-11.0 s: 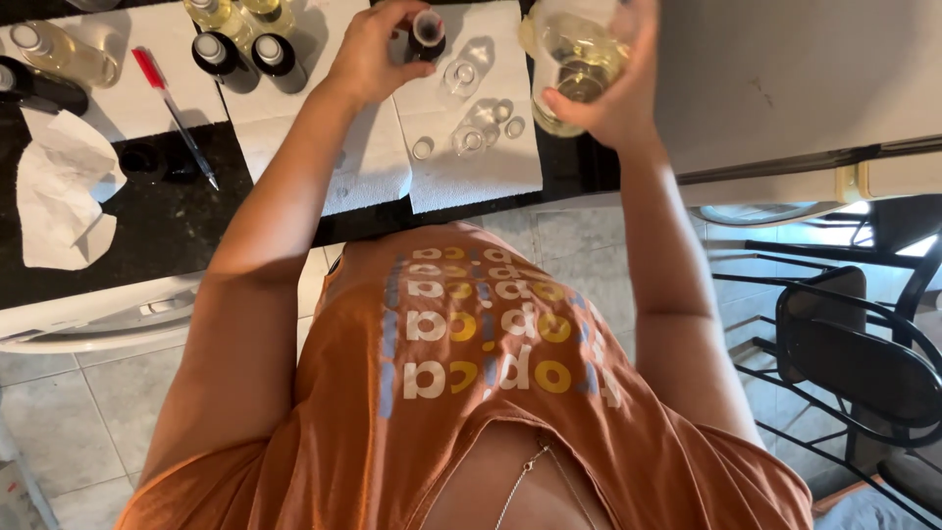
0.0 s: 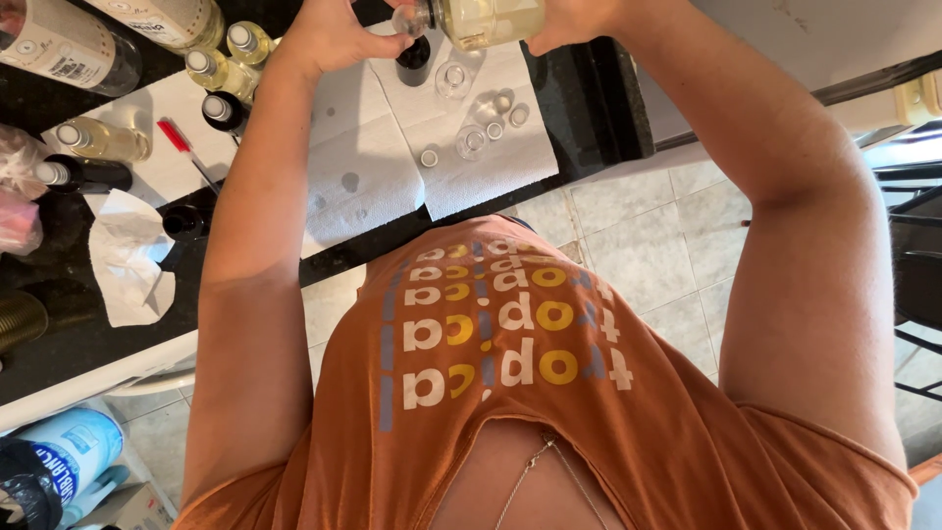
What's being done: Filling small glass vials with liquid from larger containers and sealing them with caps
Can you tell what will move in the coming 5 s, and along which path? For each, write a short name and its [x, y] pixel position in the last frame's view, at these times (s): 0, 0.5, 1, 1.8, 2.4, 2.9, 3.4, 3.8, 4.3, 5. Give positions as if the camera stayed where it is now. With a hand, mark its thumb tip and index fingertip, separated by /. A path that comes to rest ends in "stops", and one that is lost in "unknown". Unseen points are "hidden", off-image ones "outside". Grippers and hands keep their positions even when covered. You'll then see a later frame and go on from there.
right hand: [532, 45]/[549, 27] [536, 48]/[528, 4] [535, 47]/[535, 1] [537, 46]/[529, 4] [536, 47]/[533, 3] [537, 45]/[531, 2] [536, 46]/[529, 6] [536, 47]/[534, 10] [536, 48]/[533, 18] [535, 46]/[532, 7]

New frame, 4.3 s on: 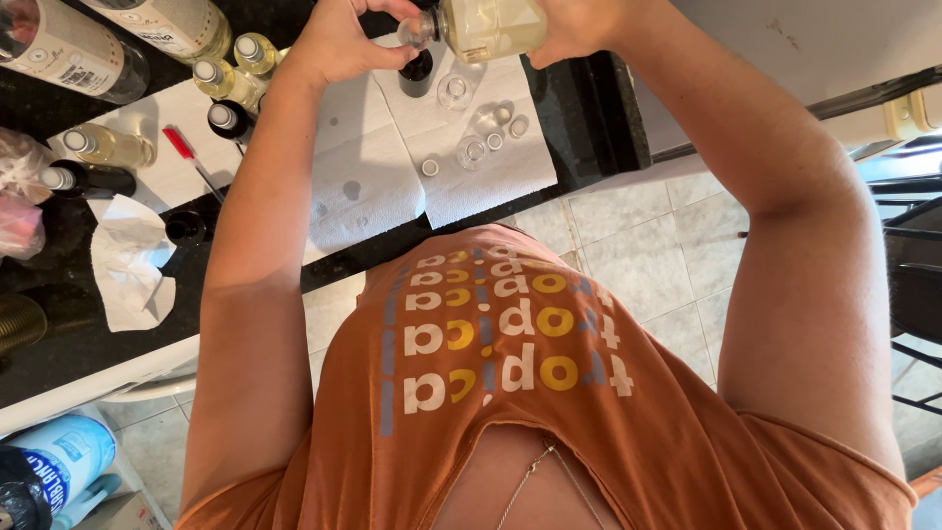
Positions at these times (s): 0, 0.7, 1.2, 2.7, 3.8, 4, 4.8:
large clear bottle of yellow liquid: [496, 24] [495, 23] [498, 24] [498, 26] [540, 32] [549, 40] [555, 43]
small clear plastic funnel: [414, 32] [413, 32] [414, 33] [414, 32] [407, 34] [426, 46] [458, 77]
left hand: [414, 54]/[417, 21] [414, 51]/[416, 23] [416, 52]/[417, 23] [415, 53]/[416, 19] [412, 54]/[407, 22] [428, 61]/[432, 42] [452, 133]/[461, 59]
right hand: [537, 59]/[534, 30] [536, 58]/[533, 20] [538, 58]/[542, 26] [536, 61]/[541, 33] [512, 58]/outside [522, 54]/[551, 2] [527, 59]/[555, 12]

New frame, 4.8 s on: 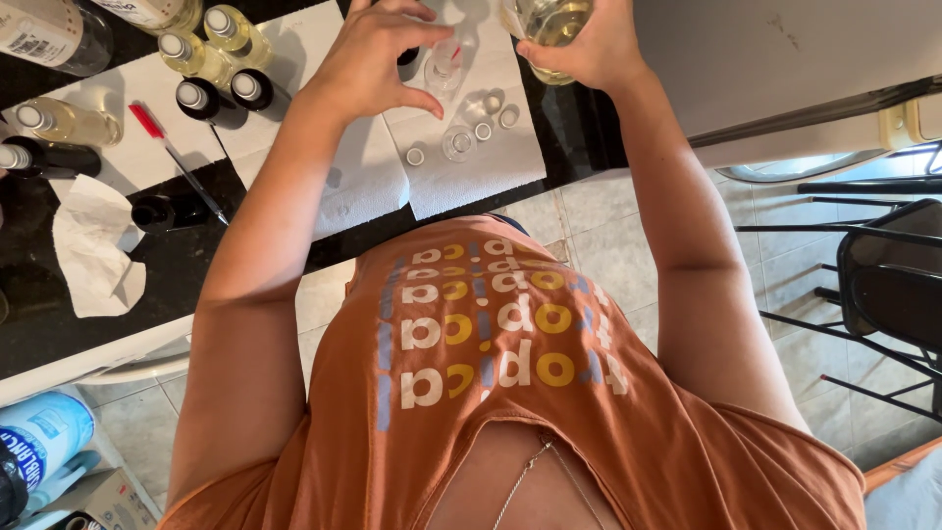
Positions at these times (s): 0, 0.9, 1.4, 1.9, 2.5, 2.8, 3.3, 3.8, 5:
large clear bottle of yellow liquid: [551, 26] [548, 25] [547, 24] [551, 26] [545, 28] [543, 26] [513, 62] [519, 64] [521, 52]
small clear plastic funnel: [447, 59] [446, 71] [448, 71] [448, 71] [448, 71] [435, 51] [427, 48] [431, 42] [434, 37]
small dark glass bottle: [408, 59] [408, 59] [408, 59] [373, 30] stops
left hand: [439, 118]/[450, 39] [448, 106]/[463, 24] [417, 83]/outside [392, 59]/[365, 4] [445, 102]/[464, 11] [437, 97]/outside [430, 77]/[426, 32] [432, 69]/[439, 27] [433, 60]/[442, 28]

